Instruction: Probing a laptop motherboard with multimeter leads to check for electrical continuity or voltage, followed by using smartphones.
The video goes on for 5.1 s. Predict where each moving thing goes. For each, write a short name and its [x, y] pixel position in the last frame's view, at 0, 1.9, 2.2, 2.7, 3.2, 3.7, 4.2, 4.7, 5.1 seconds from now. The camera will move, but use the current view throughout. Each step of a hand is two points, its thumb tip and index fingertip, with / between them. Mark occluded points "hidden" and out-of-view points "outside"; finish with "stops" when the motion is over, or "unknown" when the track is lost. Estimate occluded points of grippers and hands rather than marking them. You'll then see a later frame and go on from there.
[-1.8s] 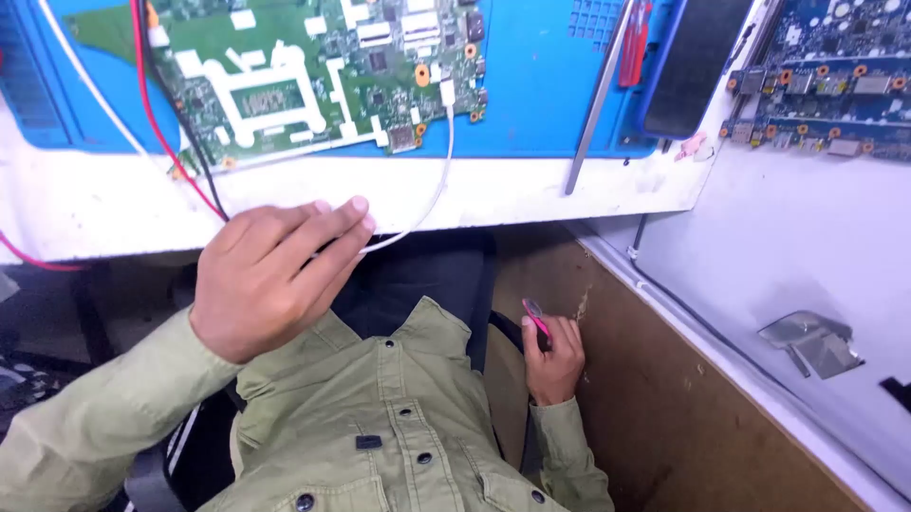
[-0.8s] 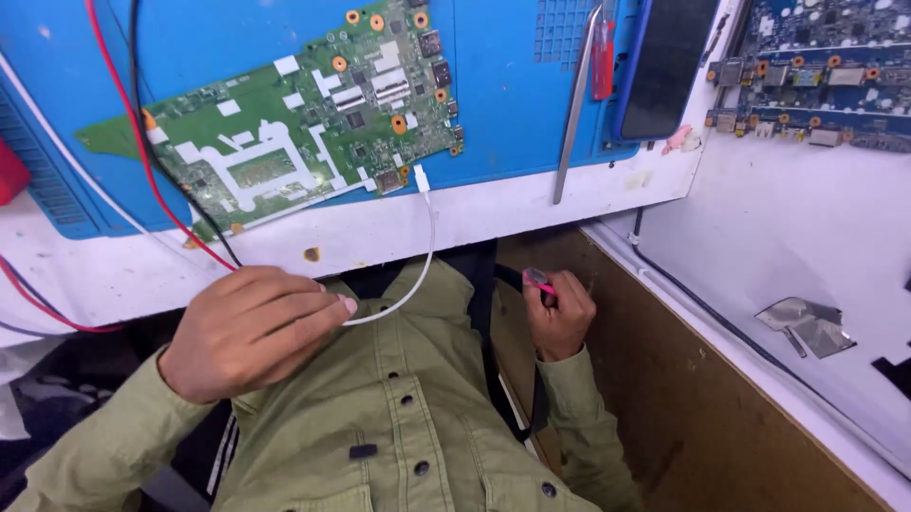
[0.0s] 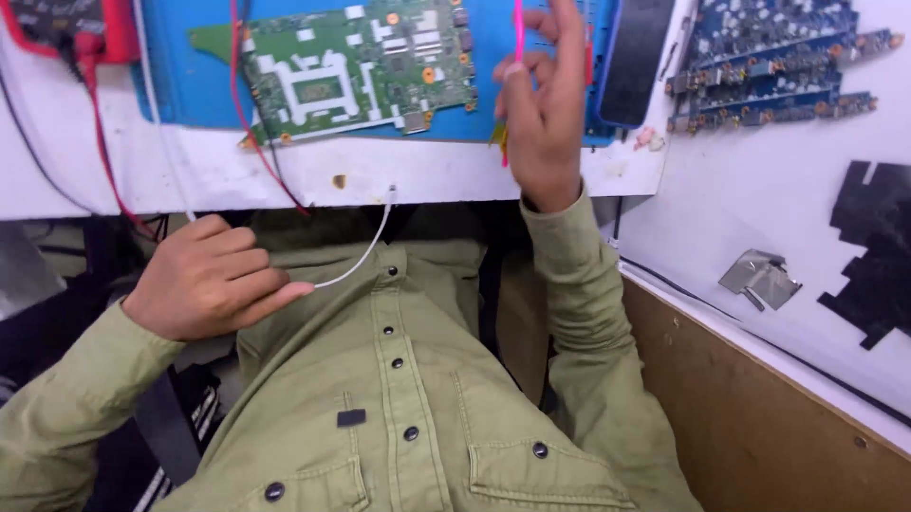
red multimeter probe: hidden [684, 418] [604, 364] [499, 321] [404, 205] [156, 191] [281, 193] [334, 139] [343, 135]
black multimeter probe: hidden [733, 311] [649, 360] [546, 370] [436, 235] [705, 280] [532, 168] [470, 143] [480, 116]
white USB cable: [359, 262] [169, 143] stops
pink tool with yellow tape: [517, 68] hidden hidden hidden [569, 7] stops
left hand: [307, 290]/[263, 286] [192, 342]/[179, 326] [153, 281]/[147, 273] [210, 308]/[207, 296] [413, 190]/[422, 180] [279, 139]/[298, 96] [330, 146]/[347, 130] [412, 98]/[406, 77] [404, 92]/[416, 67]
right hand: [518, 58]/outside [701, 322]/[676, 306] [610, 340]/[616, 334] [539, 358]/[498, 289] [387, 241]/[397, 195] [746, 275]/[676, 235] [518, 164]/[510, 110] [446, 132]/[444, 103] [462, 119]/[466, 85]

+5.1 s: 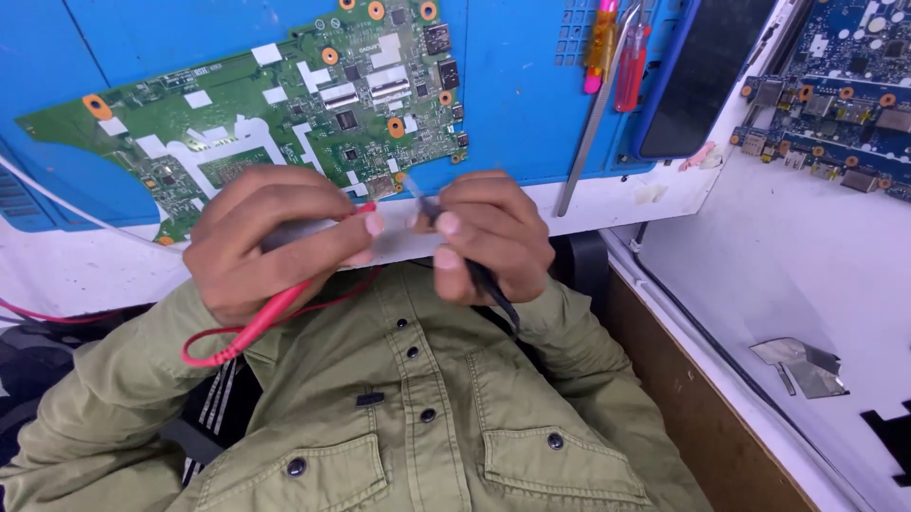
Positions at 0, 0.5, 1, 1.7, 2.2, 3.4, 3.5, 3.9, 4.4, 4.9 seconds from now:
red multimeter probe: [289, 294] [265, 263] [256, 276] [191, 311] [107, 332] [103, 330] [120, 320] [148, 328] stops
black multimeter probe: [467, 259] [505, 193] [513, 185] [528, 199] [517, 199] [511, 197] [514, 197] [534, 219] [527, 216] [526, 217]
left hand: [362, 246]/[375, 215] [318, 203]/[311, 199] [321, 243]/[325, 196] [237, 253]/[231, 243] [147, 270]/[159, 257] [131, 273]/[131, 251] [144, 270]/[143, 249] [176, 224]/[166, 247] [173, 220]/[173, 241] [176, 221]/[172, 242]
right hand: [445, 251]/[448, 220] [452, 195]/[466, 159] [551, 225]/[520, 140] [503, 185]/[498, 157] [489, 185]/[490, 152] [485, 182]/[485, 152] [477, 181]/[487, 155] [479, 197]/[475, 175] [475, 201]/[474, 177] [474, 206]/[473, 177]

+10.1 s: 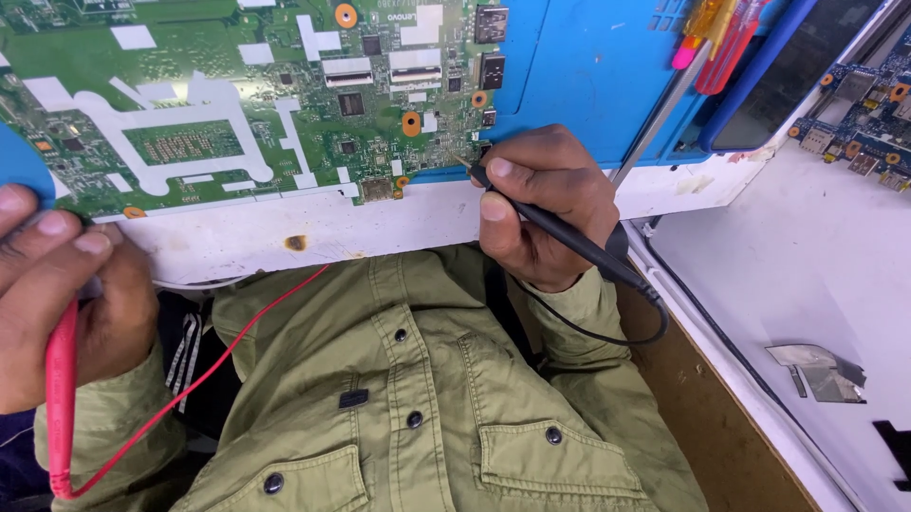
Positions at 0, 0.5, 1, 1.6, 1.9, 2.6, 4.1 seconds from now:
black multimeter probe: [562, 232] [565, 231] [563, 230] [558, 231] [560, 232] [577, 215] [580, 214]
right hand: [496, 205]/[508, 172] [498, 203]/[509, 171] [496, 203]/[506, 173] [493, 205]/[498, 166] [494, 205]/[502, 165] [501, 186]/[524, 164] [504, 183]/[526, 158]

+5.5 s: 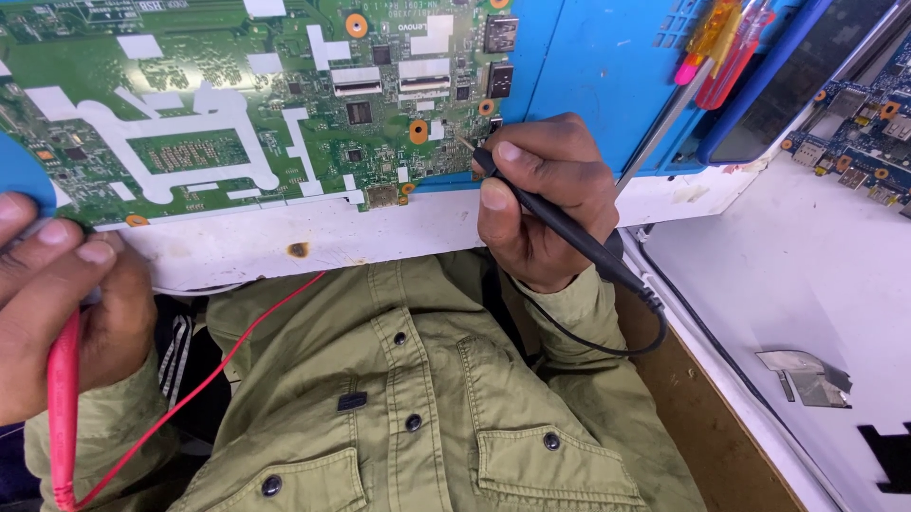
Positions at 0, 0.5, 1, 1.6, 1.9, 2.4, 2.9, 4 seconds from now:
left hand: [103, 247]/[92, 253] [98, 242]/[91, 253] [98, 243]/[92, 253] [99, 245]/[89, 250] [98, 245]/[89, 253] [99, 244]/[92, 254] [101, 247]/[89, 253] [86, 226]/[96, 250]

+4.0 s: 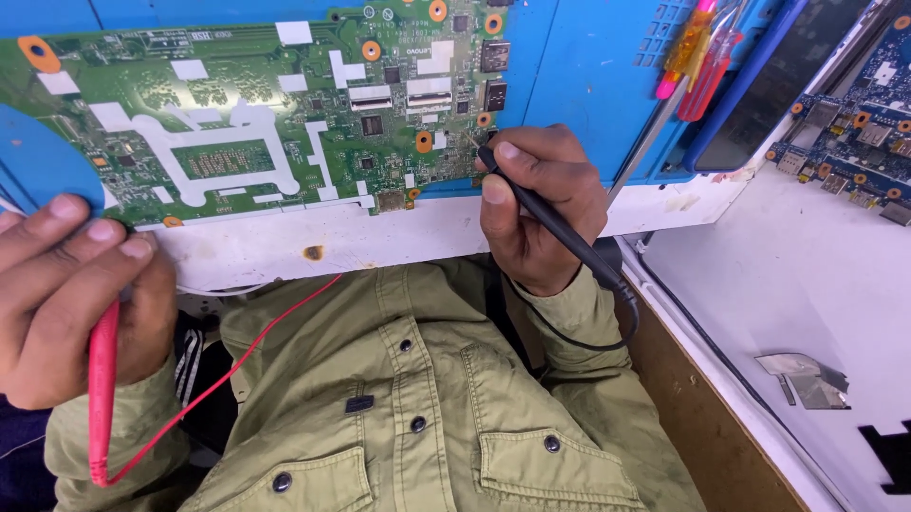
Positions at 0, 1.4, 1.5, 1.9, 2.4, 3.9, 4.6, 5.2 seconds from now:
green laptop motherboard: [282, 121] [230, 115] [238, 116] [248, 112] [229, 115] [243, 113] stops
red multimeter probe: [102, 363] [79, 382] [93, 378] [105, 369] [84, 371] [105, 359] stops
black multimeter probe: [558, 223] [473, 221] [484, 220] [484, 215] [472, 231] [477, 225] stops
left hand: [130, 229]/[137, 251] [62, 241]/[122, 243] [86, 245]/[129, 244] [111, 249]/[138, 240] [99, 232]/[105, 235] [133, 234]/[134, 231] stops
right hand: [498, 190]/[509, 159] [401, 198]/[395, 159] [403, 185]/[410, 156] [401, 189]/[412, 167] [400, 206]/[409, 182] [401, 203]/[398, 182] [399, 201]/[396, 178] [405, 198]/[402, 168]

